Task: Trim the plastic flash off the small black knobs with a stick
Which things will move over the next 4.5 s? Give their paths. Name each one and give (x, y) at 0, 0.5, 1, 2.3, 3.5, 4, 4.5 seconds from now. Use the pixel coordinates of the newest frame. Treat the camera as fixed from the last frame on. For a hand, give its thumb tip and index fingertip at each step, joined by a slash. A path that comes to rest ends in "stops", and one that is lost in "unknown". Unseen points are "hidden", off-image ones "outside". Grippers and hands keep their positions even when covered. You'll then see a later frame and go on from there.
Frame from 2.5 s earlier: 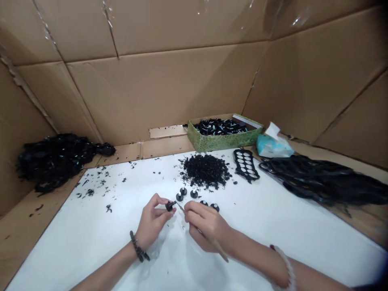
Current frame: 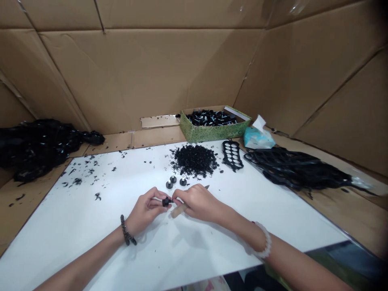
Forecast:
small black knob: (166, 201) (167, 203) (170, 209) (167, 205) (164, 202) stops
pointed wooden stick: (187, 203) (187, 201) (191, 200) (208, 240) (195, 209) (195, 214) (198, 218)
left hand: (168, 206)/(162, 202) (165, 206)/(169, 201) (166, 211)/(171, 208) (166, 208)/(167, 206) (163, 204)/(163, 208) (160, 204)/(161, 212) (161, 203)/(162, 210)
right hand: (179, 200)/(178, 201) (186, 202)/(176, 202) (179, 203)/(176, 205) (205, 255)/(196, 236) (192, 194)/(188, 215) (189, 203)/(183, 218) (195, 206)/(189, 222)

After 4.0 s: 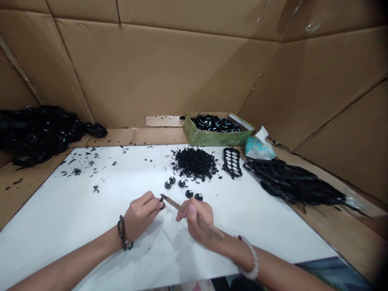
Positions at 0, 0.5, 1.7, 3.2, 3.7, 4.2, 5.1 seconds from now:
small black knob: (162, 202) (161, 201) (163, 205) (164, 202) (163, 198) (164, 199) (156, 192)
pointed wooden stick: (192, 216) (196, 220) (189, 180) (184, 188) (219, 161) (183, 188) (188, 203)
left hand: (159, 202)/(159, 210) (159, 201)/(159, 209) (161, 206)/(160, 213) (164, 206)/(164, 202) (160, 202)/(164, 200) (163, 204)/(165, 192) (156, 186)/(153, 193)
right hand: (188, 204)/(180, 219) (194, 207)/(186, 223) (183, 194)/(172, 187) (170, 201)/(172, 201) (201, 166)/(199, 156) (172, 197)/(170, 196) (183, 202)/(175, 192)

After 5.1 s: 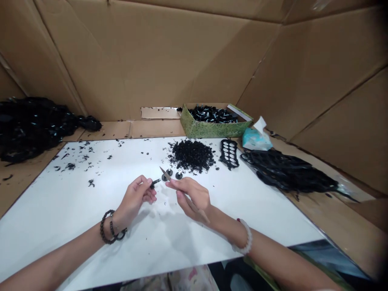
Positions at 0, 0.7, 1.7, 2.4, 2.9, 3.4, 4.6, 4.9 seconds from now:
small black knob: (153, 185) (153, 185) (159, 193) (158, 189) (159, 194) (160, 196) (160, 191) (161, 191)
pointed wooden stick: (184, 195) (187, 208) (184, 206) (186, 192) (183, 184) (181, 183) (180, 180) (180, 179)
left hand: (153, 179)/(149, 186) (153, 180)/(147, 188) (162, 192)/(152, 195) (160, 188)/(151, 192) (159, 188)/(156, 197) (160, 188)/(156, 197) (162, 196)/(158, 189) (163, 198)/(159, 190)
right hand: (179, 194)/(172, 184) (182, 202)/(172, 204) (178, 200)/(170, 203) (181, 193)/(174, 185) (174, 194)/(165, 192) (173, 194)/(168, 194) (171, 191)/(168, 190) (172, 190)/(170, 191)

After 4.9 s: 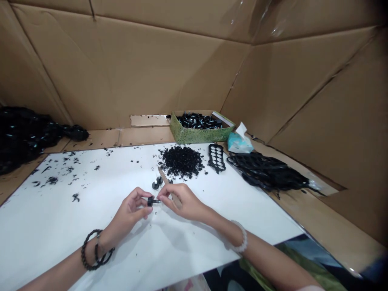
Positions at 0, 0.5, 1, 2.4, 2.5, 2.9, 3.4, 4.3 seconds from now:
pointed wooden stick: (170, 187) (172, 189) (196, 162) (168, 188) (169, 187) (176, 177) (169, 186) (172, 182)
right hand: (162, 198)/(160, 199) (162, 196)/(162, 197) (183, 168)/(178, 163) (161, 190)/(162, 193) (164, 184)/(166, 188) (163, 185)/(163, 186) (159, 194)/(153, 193) (163, 187)/(165, 190)

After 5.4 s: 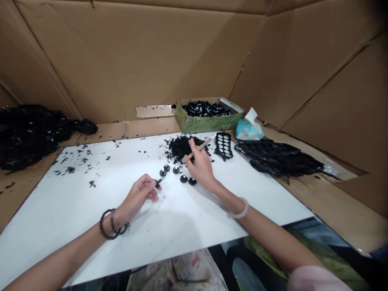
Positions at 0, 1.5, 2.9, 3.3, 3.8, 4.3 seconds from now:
small black knob: (158, 184) (150, 179) (149, 177) (151, 179) (152, 181) (158, 185)
pointed wooden stick: (196, 150) (187, 187) (178, 199) (179, 200) (176, 202) (186, 182)
left hand: (156, 180)/(153, 186) (149, 173)/(151, 181) (148, 172)/(149, 179) (150, 174)/(148, 180) (150, 177)/(149, 184) (156, 185)/(158, 185)
right hand: (186, 156)/(185, 143) (185, 190)/(169, 184) (174, 195)/(168, 196) (175, 196)/(170, 199) (174, 197)/(168, 201) (179, 178)/(169, 172)

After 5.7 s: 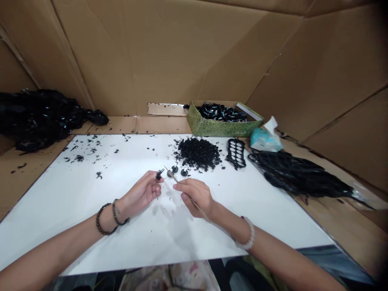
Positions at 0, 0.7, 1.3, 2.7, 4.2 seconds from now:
small black knob: (159, 175) (161, 179) (162, 180) (168, 187) (164, 184)
pointed wooden stick: (187, 194) (192, 201) (191, 200) (188, 177) (211, 166)
left hand: (157, 173)/(157, 176) (159, 178)/(157, 176) (161, 177)/(158, 177) (167, 184)/(167, 185) (166, 183)/(159, 183)
right hand: (183, 194)/(174, 189) (186, 198)/(179, 200) (185, 197)/(179, 200) (174, 188)/(173, 185) (192, 166)/(192, 168)

